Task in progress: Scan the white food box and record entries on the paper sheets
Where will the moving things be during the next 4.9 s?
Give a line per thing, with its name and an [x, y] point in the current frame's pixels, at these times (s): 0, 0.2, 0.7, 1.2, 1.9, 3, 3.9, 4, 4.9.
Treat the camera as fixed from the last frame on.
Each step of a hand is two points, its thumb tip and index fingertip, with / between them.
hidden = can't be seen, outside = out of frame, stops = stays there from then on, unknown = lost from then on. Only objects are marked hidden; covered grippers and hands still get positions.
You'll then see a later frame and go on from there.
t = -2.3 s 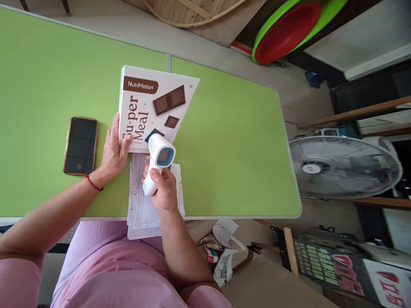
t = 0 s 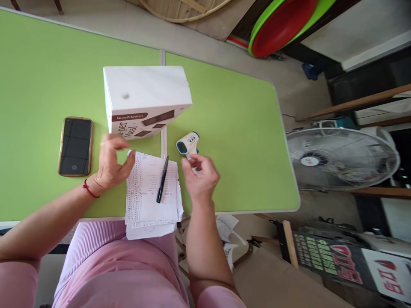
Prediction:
black pen: [162, 180] [162, 182] [207, 169] [177, 159] [170, 162] stops
left hand: [134, 153]/[129, 148] [152, 180]/[145, 171] [143, 177]/[143, 164] [144, 179]/[138, 165] [144, 178]/[140, 158] stops
right hand: [182, 158]/[185, 157] [160, 169]/[163, 163] [176, 155]/[172, 152] [153, 154]/[155, 155] [148, 154]/[150, 159] [149, 154]/[152, 159] stops

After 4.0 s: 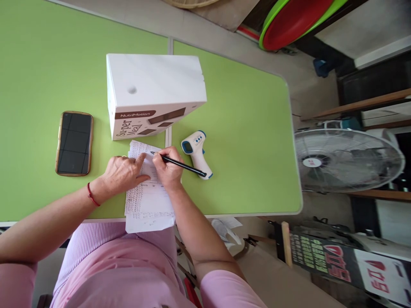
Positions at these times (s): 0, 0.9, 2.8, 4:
white Su-per Meal food box: [154, 96] [154, 96] [140, 85] [149, 106]
white and blue handheld thermometer scanner: [196, 152] [196, 152] [205, 146] [157, 162]
black pen: [179, 164] [177, 163] [161, 180] [161, 180]
left hand: [145, 177]/[141, 156] [145, 177]/[141, 156] [125, 130]/[106, 103] [126, 129]/[123, 118]
right hand: [156, 152]/[158, 157] [155, 152]/[156, 157] [190, 155]/[197, 146] [148, 170]/[145, 170]

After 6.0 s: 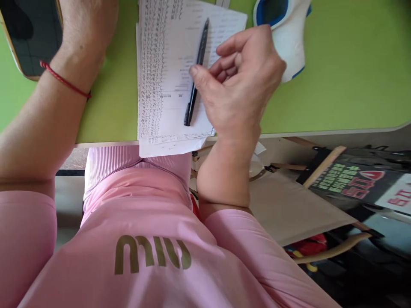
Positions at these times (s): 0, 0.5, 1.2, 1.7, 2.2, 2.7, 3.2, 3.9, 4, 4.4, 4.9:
black pen: [196, 73] [230, 62] [198, 83] [190, 86] [250, 76] [206, 95] [199, 98] [197, 99] [197, 99] [199, 98] [204, 96]
stack of written paper sheets: [180, 77] [180, 77] [163, 107] [160, 111] [158, 109] [154, 118] stops
right hand: [193, 72]/[211, 57] [248, 49]/[241, 14] [167, 95]/[174, 78] [170, 92]/[170, 73] [186, 66]/[186, 66] [168, 86]/[169, 87] [159, 89]/[162, 92] [159, 87]/[163, 92] [158, 87]/[162, 93] [160, 87]/[164, 92] [165, 85]/[168, 91]

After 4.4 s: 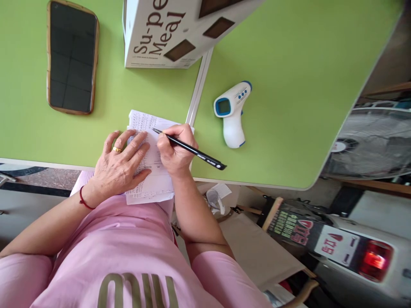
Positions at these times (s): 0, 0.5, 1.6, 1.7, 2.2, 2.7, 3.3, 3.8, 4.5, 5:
white Su-per Meal food box: [180, 29] [180, 29] [180, 29] [180, 29] [180, 29] outside outside [220, 11] [231, 5] outside
white and blue handheld thermometer scanner: [232, 110] [232, 110] [232, 110] [232, 110] [232, 110] [232, 110] [232, 110] [260, 121] [195, 125] [196, 122]
black pen: [189, 149] [194, 149] [192, 148] [196, 147] [172, 148] [213, 136] [178, 144] [178, 144] hidden hidden
left hand: [146, 167]/[150, 147] [146, 167]/[149, 147] [146, 169]/[151, 147] [147, 168]/[150, 147] [141, 117]/[111, 49] [156, 58]/outside [163, 29]/[150, 33] [170, 54]/[158, 47] [179, 56]/[162, 45] [180, 56]/[159, 41]
right hand: [161, 134]/[162, 137] [165, 133]/[165, 137] [164, 132]/[165, 136] [168, 132]/[167, 135] [160, 142]/[162, 118] [197, 120]/[194, 98] [190, 130]/[180, 113] [226, 133]/[221, 122] [181, 138]/[164, 136] [181, 136]/[164, 136]

